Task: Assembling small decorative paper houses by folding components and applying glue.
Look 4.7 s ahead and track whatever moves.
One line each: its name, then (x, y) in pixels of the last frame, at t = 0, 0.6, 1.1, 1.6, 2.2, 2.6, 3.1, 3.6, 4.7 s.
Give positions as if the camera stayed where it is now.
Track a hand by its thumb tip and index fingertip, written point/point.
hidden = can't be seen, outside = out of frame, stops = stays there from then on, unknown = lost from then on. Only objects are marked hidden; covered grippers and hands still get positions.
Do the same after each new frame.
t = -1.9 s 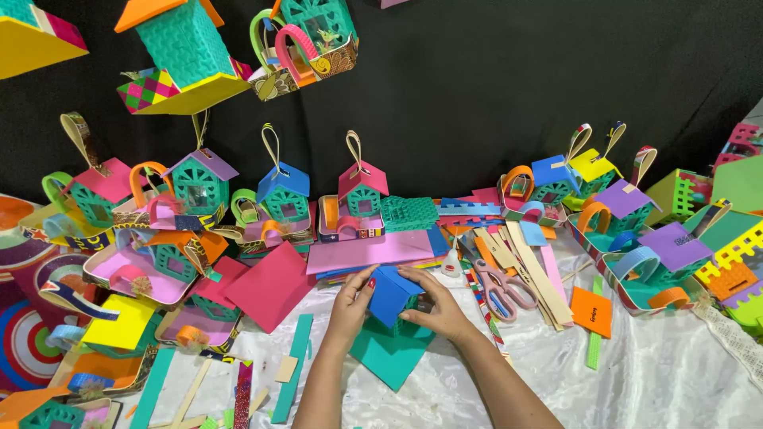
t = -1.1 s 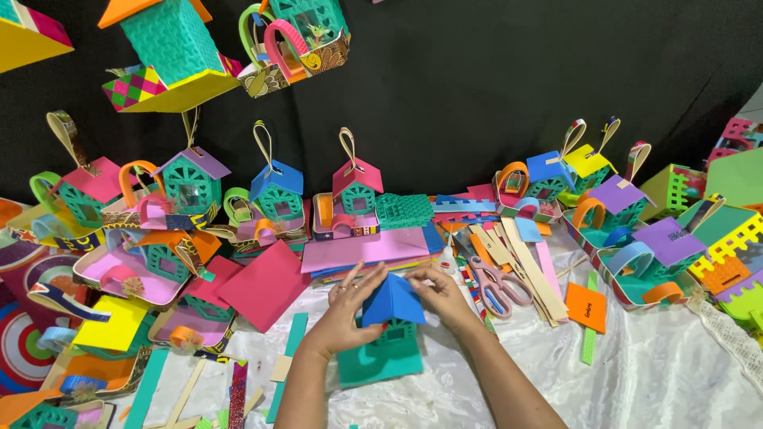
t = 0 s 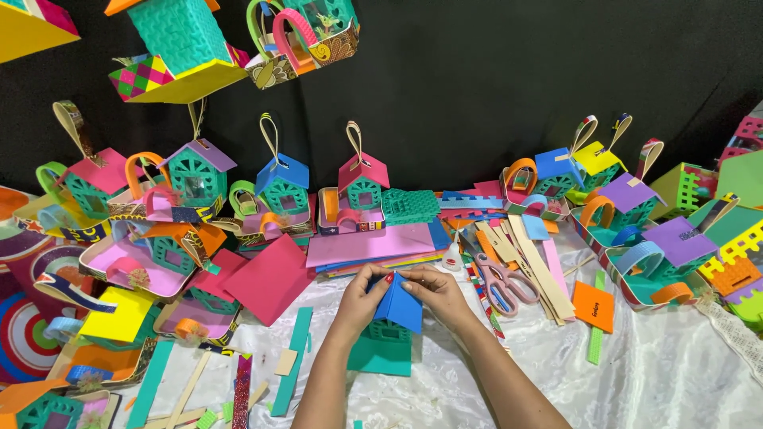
small teal house with blue roof and flat teal base: (392, 321) (391, 318) (404, 307) (388, 315) (383, 345) (374, 339) (394, 326) (393, 327) (406, 336)
small white glue bottle with thin nozzle: (452, 257) (453, 255) (449, 253) (435, 258) (432, 253) (428, 248) (431, 248) (431, 254) (439, 255)
left hand: (389, 281)/(392, 277) (402, 285)/(381, 266) (414, 314)/(411, 274) (393, 339)/(401, 305) (387, 293)/(358, 290) (379, 290)/(384, 288) (382, 282)/(382, 278) (384, 287)/(389, 270) (390, 300)/(394, 285)
right hand: (400, 287)/(397, 273) (446, 260)/(467, 244) (441, 259)/(444, 248) (429, 268)/(429, 254) (428, 258)/(426, 248) (426, 253)/(428, 245) (438, 246)/(434, 238) (440, 250)/(436, 243) (450, 245)/(448, 241)

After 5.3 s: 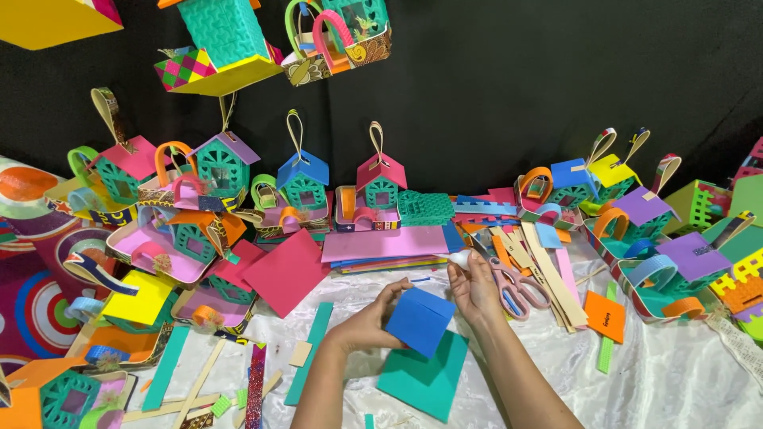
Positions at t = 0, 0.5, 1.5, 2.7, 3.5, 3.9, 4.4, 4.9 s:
small teal house with blue roof and flat teal base: (421, 340) (404, 285) (407, 312) stops
left hand: (409, 353)/(415, 288) (407, 297)/(377, 257) (386, 315)/(384, 271) (411, 327)/(414, 271) (418, 335)/(405, 266) (423, 323)/(413, 273) (419, 318)/(406, 271) (417, 315)/(401, 272)
right hand: (474, 253)/(470, 254) (486, 249)/(483, 250) (484, 257)/(483, 259) (451, 268)/(457, 255) (450, 260)/(462, 249) (418, 274)/(411, 281) (415, 273)/(412, 271) (416, 278)/(408, 271)

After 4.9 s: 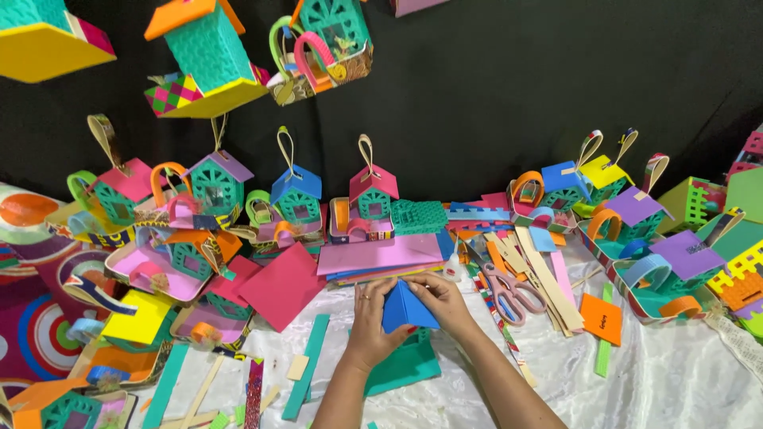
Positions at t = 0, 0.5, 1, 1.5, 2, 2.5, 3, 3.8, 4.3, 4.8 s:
small teal house with blue roof and flat teal base: (404, 328) (400, 333) (394, 332) (403, 323) (403, 303) (407, 301) (408, 301) (414, 303) (409, 318) (406, 325)
left hand: (413, 324)/(396, 282) (386, 297)/(384, 273) (382, 297)/(384, 279) (374, 297)/(375, 293) (401, 311)/(391, 293) (394, 306)/(398, 294) (392, 306)/(401, 296) (401, 314)/(407, 302) (382, 318)/(383, 290) (404, 316)/(409, 278)
right hand: (412, 287)/(403, 281) (412, 286)/(402, 276) (400, 318)/(394, 283) (402, 299)/(402, 279) (390, 324)/(402, 294) (404, 313)/(406, 298) (405, 314)/(406, 299) (452, 277)/(440, 274) (426, 293)/(427, 310) (420, 299)/(412, 286)

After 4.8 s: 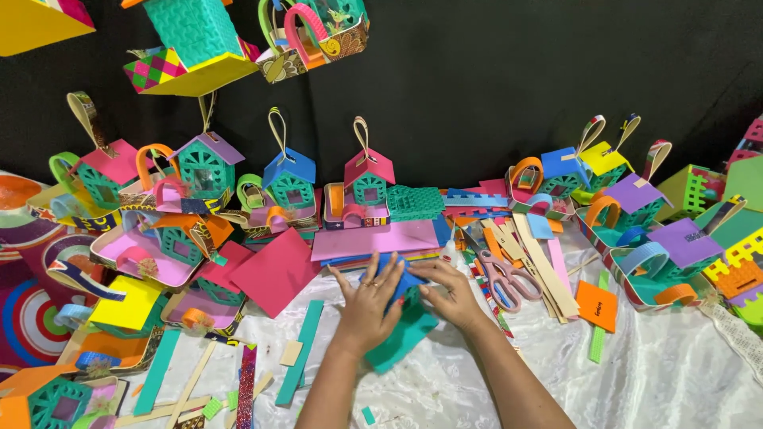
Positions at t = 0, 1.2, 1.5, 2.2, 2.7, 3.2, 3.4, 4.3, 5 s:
small teal house with blue roof and flat teal base: (402, 311) (395, 308) (397, 307) (391, 309) (398, 295) (397, 293) (401, 289) (388, 302) (386, 311)
small white glue bottle with thin nozzle: (448, 256) (448, 256) (448, 256) (448, 256) (449, 253) (440, 252) (427, 257) (447, 273) (471, 273)
left hand: (399, 301)/(405, 263) (393, 287)/(396, 264) (385, 285)/(396, 266) (403, 300)/(398, 271) (416, 310)/(410, 283) (415, 302)/(395, 272) (423, 306)/(393, 273) (409, 313)/(371, 279) (387, 294)/(388, 289)
right hand: (416, 285)/(407, 271) (401, 294)/(403, 263) (401, 294)/(401, 264) (428, 272)/(415, 271) (442, 258)/(462, 232) (431, 264)/(437, 251) (419, 266)/(421, 253) (458, 276)/(456, 267) (472, 271)/(473, 252)

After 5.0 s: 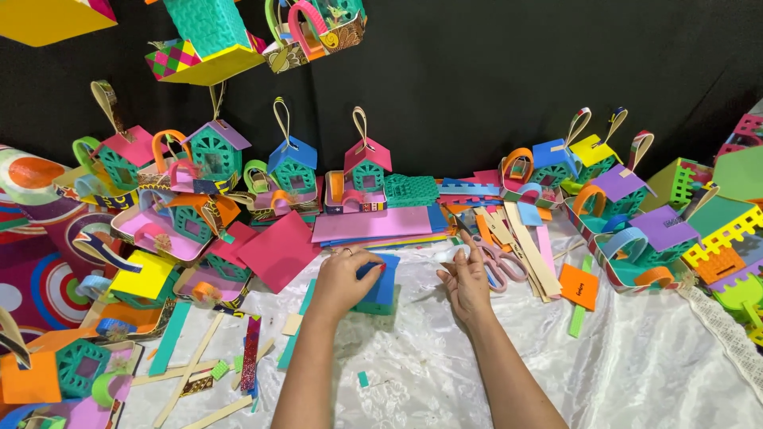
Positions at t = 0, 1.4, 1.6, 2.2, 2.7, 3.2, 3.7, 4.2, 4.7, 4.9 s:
small teal house with blue roof and flat teal base: (379, 284) (388, 263) stops
left hand: (380, 268)/(381, 265) (377, 285)/(387, 247) (380, 273)/(386, 244) (388, 272)/(378, 256) (390, 276)/(379, 254) (383, 268)/(370, 260) stops

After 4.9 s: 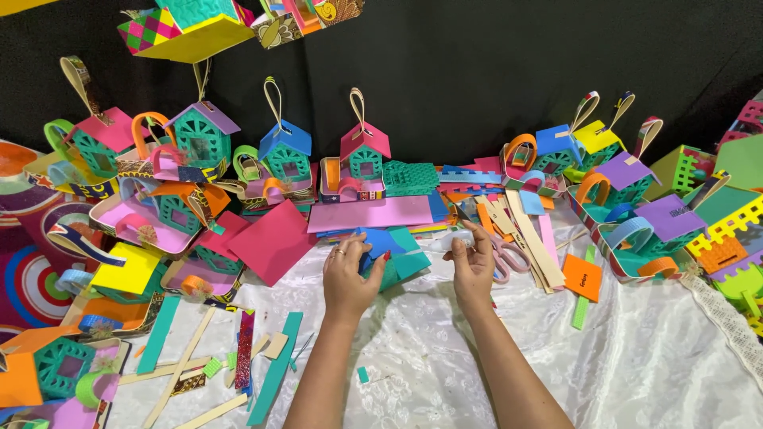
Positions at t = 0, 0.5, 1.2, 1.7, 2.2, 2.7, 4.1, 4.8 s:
small white glue bottle with thin nozzle: (458, 241) (458, 241) (456, 241) (456, 240) (457, 242) (455, 240) (482, 244) (475, 245)
left hand: (383, 257)/(371, 251) (384, 258)/(370, 251) (384, 258)/(371, 251) (385, 260)/(372, 251) (383, 255)/(373, 250) (383, 255)/(373, 250) (384, 260)/(377, 245) (401, 271)/(396, 259)
right hand: (459, 239)/(467, 222) (457, 239)/(465, 221) (456, 239)/(463, 223) (455, 240)/(463, 223) (457, 242)/(464, 225) (451, 242)/(458, 226) (490, 237)/(492, 228) (489, 240)/(490, 239)

